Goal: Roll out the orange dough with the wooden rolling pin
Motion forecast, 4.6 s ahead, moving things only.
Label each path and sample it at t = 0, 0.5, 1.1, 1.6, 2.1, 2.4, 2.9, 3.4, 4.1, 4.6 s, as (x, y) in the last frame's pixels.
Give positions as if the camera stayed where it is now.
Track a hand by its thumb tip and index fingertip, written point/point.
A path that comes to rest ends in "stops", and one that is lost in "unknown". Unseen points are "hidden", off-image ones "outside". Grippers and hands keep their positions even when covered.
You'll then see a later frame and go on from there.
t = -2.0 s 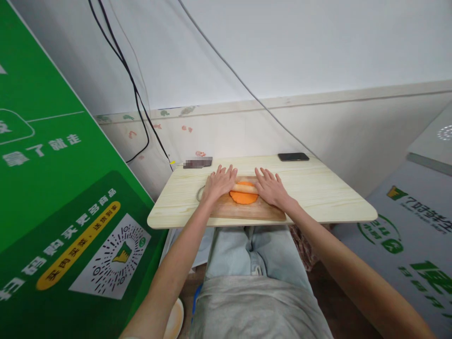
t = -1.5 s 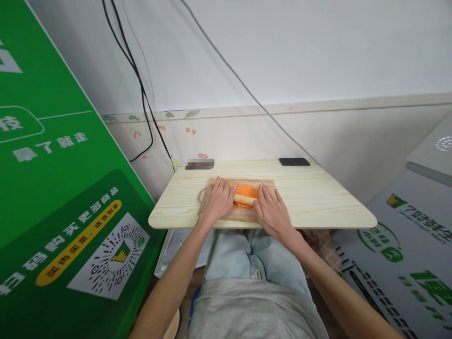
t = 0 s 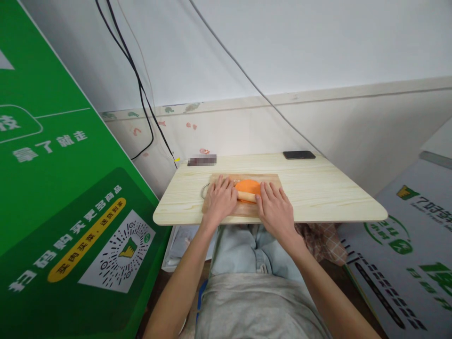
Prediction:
wooden rolling pin: (246, 196) (248, 190) (249, 193) (248, 196) (250, 182) (250, 184) (249, 183) (250, 189) (246, 187) (244, 190)
left hand: (233, 188)/(235, 182) (236, 181)/(235, 173) (237, 183)/(236, 174) (236, 187)/(234, 179) (240, 169)/(242, 164) (238, 171)/(239, 167) (238, 172)/(239, 168) (240, 179)/(239, 169) (228, 172)/(230, 174) (228, 171)/(230, 175)
right hand: (259, 196)/(261, 183) (261, 183)/(261, 177) (261, 188)/(262, 181) (261, 192)/(262, 183) (260, 169)/(259, 165) (261, 173)/(261, 166) (260, 174)/(260, 165) (261, 182)/(261, 170) stops

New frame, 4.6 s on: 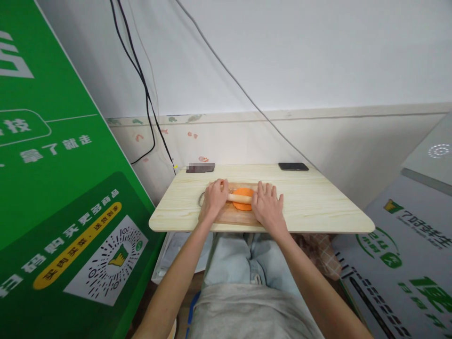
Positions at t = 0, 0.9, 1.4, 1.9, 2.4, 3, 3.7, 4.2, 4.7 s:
wooden rolling pin: (240, 199) (241, 193) (244, 188) (242, 195) (245, 187) (241, 193) (244, 189) (243, 195) (241, 204)
left hand: (225, 180)/(227, 184) (226, 182)/(227, 183) (229, 184)/(229, 176) (225, 183)/(227, 189) (232, 186)/(229, 176) (225, 182)/(226, 180) (231, 179)/(231, 175) (229, 186)/(229, 186) (228, 199)/(230, 194)
right hand: (257, 192)/(260, 182) (256, 187)/(260, 179) (257, 179)/(257, 180) (256, 187)/(258, 176) (253, 176)/(258, 169) (254, 188)/(257, 174) (249, 184)/(245, 178) (256, 187)/(257, 177) (256, 202)/(262, 189)

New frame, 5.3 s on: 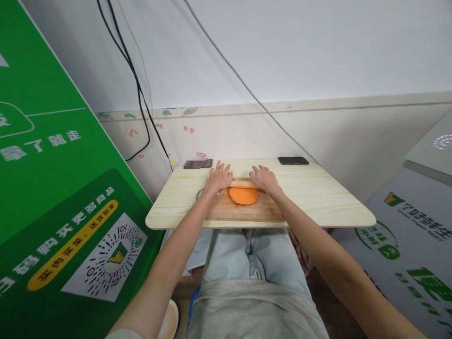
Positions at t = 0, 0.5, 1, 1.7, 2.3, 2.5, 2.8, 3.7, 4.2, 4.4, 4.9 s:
wooden rolling pin: (242, 184) (242, 182) (242, 182) (242, 180) (242, 181) (242, 181) (241, 182) (240, 197) (240, 204) (240, 199) (243, 183)
left hand: (229, 173)/(229, 165) (228, 171)/(230, 170) (230, 171)/(230, 173) (234, 173)/(231, 168) (235, 175)/(232, 169) (234, 174)/(233, 169) (232, 175)/(234, 168) (229, 195)/(227, 183) (229, 204)/(227, 189) (229, 198)/(228, 186) (235, 174)/(234, 168)
right hand: (253, 172)/(253, 169) (253, 170)/(254, 170) (252, 169)/(253, 169) (253, 167)/(255, 167) (253, 171)/(255, 167) (253, 173)/(253, 166) (251, 176)/(251, 167) (251, 196)/(257, 182) (252, 207)/(257, 191) (252, 199)/(255, 188) (253, 176)/(253, 179)

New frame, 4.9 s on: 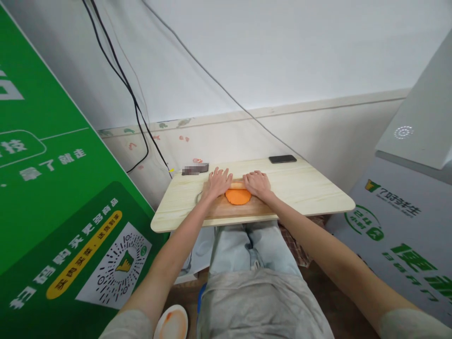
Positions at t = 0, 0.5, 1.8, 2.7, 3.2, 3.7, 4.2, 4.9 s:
left hand: (230, 177)/(228, 172) (218, 171)/(221, 168) (228, 188)/(229, 181) (230, 193)/(235, 182) (229, 193)/(235, 183) stops
right hand: (245, 177)/(247, 180) (253, 170)/(255, 181) stops

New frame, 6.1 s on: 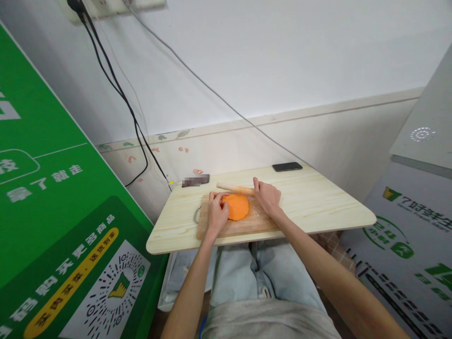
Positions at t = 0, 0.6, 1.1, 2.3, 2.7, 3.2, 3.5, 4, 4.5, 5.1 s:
wooden rolling pin: (244, 190) (244, 190) (244, 190) (243, 190) (242, 191) (239, 195) (240, 195) (239, 195) (238, 198) (238, 202)
orange dough: (235, 207) (230, 205) (230, 203) (242, 206) stops
left hand: (223, 204)/(230, 196) (221, 203)/(224, 194) (226, 203)/(225, 191) (244, 213)/(238, 197) (247, 217)/(244, 199) (228, 198)/(227, 193) (230, 200)/(229, 192) (229, 200)/(230, 190) (225, 199)/(228, 202) (227, 210)/(229, 201)
right hand: (255, 179)/(257, 190) (255, 179)/(257, 190) (255, 179)/(257, 190) (256, 178)/(257, 190) (254, 179)/(256, 190) (252, 183)/(254, 191) (253, 186)/(255, 189) (254, 186)/(255, 189) (254, 192)/(254, 194) (253, 198)/(253, 191)

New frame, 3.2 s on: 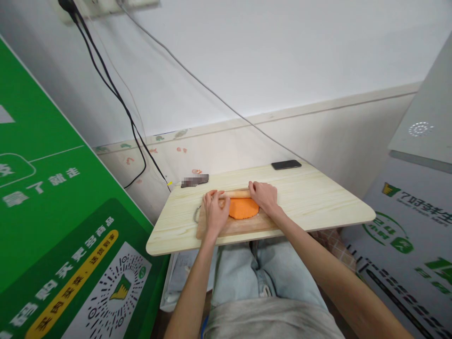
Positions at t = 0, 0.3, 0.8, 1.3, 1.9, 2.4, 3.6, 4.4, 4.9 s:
wooden rolling pin: (238, 194) (239, 194) (239, 194) (238, 197) (238, 201) (241, 210) (241, 213) (241, 210) (242, 218)
left hand: (227, 198)/(226, 192) (229, 200)/(228, 191) (229, 199)/(229, 190) (224, 199)/(227, 202) (226, 209)/(228, 200) (235, 220)/(232, 208) (230, 219)/(232, 209) (231, 213)/(232, 204) (230, 226)/(231, 214)
right hand: (251, 182)/(254, 189) (253, 185)/(254, 188) (253, 185)/(254, 188) (253, 191)/(254, 193) (253, 197)/(252, 189) (255, 218)/(252, 201) (254, 224)/(251, 207) (255, 211)/(251, 201) (257, 228)/(253, 214)

